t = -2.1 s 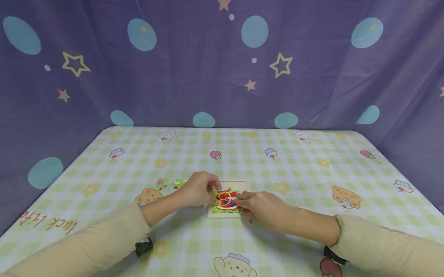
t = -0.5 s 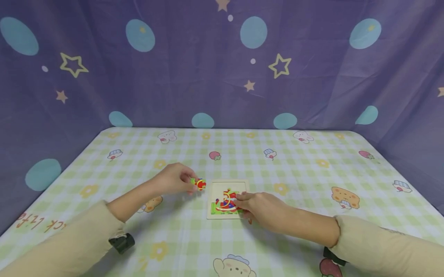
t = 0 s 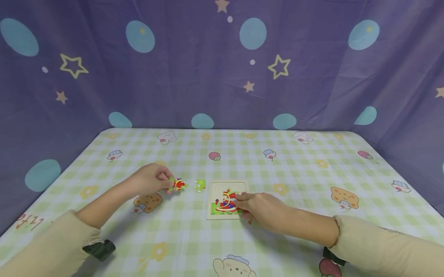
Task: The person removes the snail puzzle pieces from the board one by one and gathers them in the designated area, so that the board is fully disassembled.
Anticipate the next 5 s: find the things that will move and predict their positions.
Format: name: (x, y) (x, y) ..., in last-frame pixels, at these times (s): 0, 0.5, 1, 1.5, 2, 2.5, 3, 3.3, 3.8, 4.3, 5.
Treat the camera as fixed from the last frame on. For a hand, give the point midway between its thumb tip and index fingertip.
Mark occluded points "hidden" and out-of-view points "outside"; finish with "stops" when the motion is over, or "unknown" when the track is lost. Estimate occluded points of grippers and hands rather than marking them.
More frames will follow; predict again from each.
green puzzle piece with red shell edge: (178, 185) (164, 194) (157, 199) stops
left hand: (169, 183) (154, 191) (145, 198) (145, 198) (145, 198) (165, 181) (207, 181) (219, 191) (223, 193) (223, 189) (219, 187)

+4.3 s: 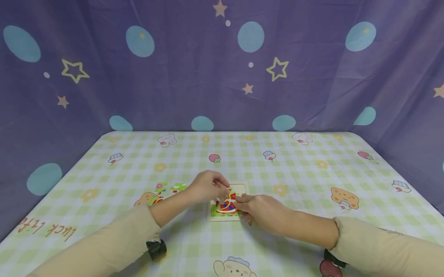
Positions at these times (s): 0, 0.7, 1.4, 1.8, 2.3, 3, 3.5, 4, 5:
red and yellow shell puzzle piece: (228, 199) (225, 195) (203, 192) (191, 196) (177, 202) stops
left hand: (223, 191) (219, 188) (197, 184) (184, 187) (171, 196) (172, 193) (198, 186) (222, 193) (228, 201)

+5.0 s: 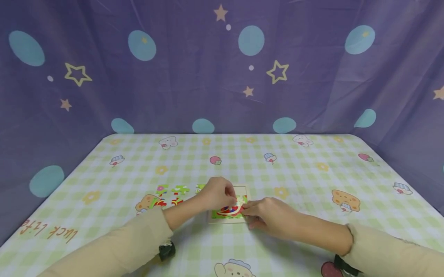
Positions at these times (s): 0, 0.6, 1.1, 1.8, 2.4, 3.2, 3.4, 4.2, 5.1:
green puzzle piece with snail face: (241, 200) (241, 199) (241, 198) (241, 199) (242, 197) (220, 195) (212, 197) (199, 202) hidden
left hand: (229, 203) (231, 200) (231, 198) (232, 198) (232, 195) (211, 192) (203, 194) (190, 200) (214, 207)

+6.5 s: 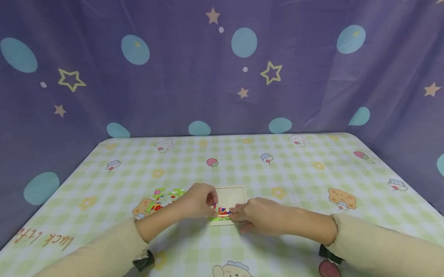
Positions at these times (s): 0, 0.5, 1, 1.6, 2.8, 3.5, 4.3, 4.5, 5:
green corner puzzle piece with snail tail: (215, 215) (215, 214) (202, 208) (170, 214) (147, 230) stops
left hand: (210, 210) (208, 207) (197, 200) (166, 206) (154, 211) (213, 207) (220, 215) stops

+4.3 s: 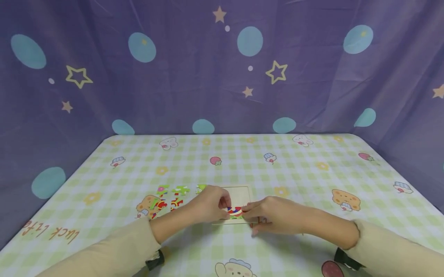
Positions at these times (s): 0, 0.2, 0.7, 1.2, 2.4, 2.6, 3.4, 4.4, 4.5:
red, blue and green striped puzzle piece: (232, 213) (232, 213) (233, 213) (232, 212) (176, 222) stops
left hand: (224, 213) (224, 213) (225, 210) (222, 208) (169, 218) (166, 220) (182, 206) (232, 212) (233, 212)
right hand: (241, 226) (243, 226) (243, 226) (243, 227) (243, 226) (243, 225) (242, 225) (246, 212) (246, 210)

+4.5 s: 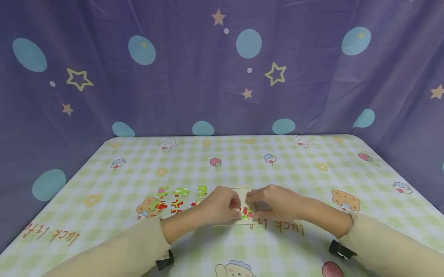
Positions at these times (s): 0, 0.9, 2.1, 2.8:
green corner puzzle piece with red spots: (246, 213) (247, 213) (232, 213) (201, 221)
left hand: (233, 213) (238, 212) (224, 209) (194, 216)

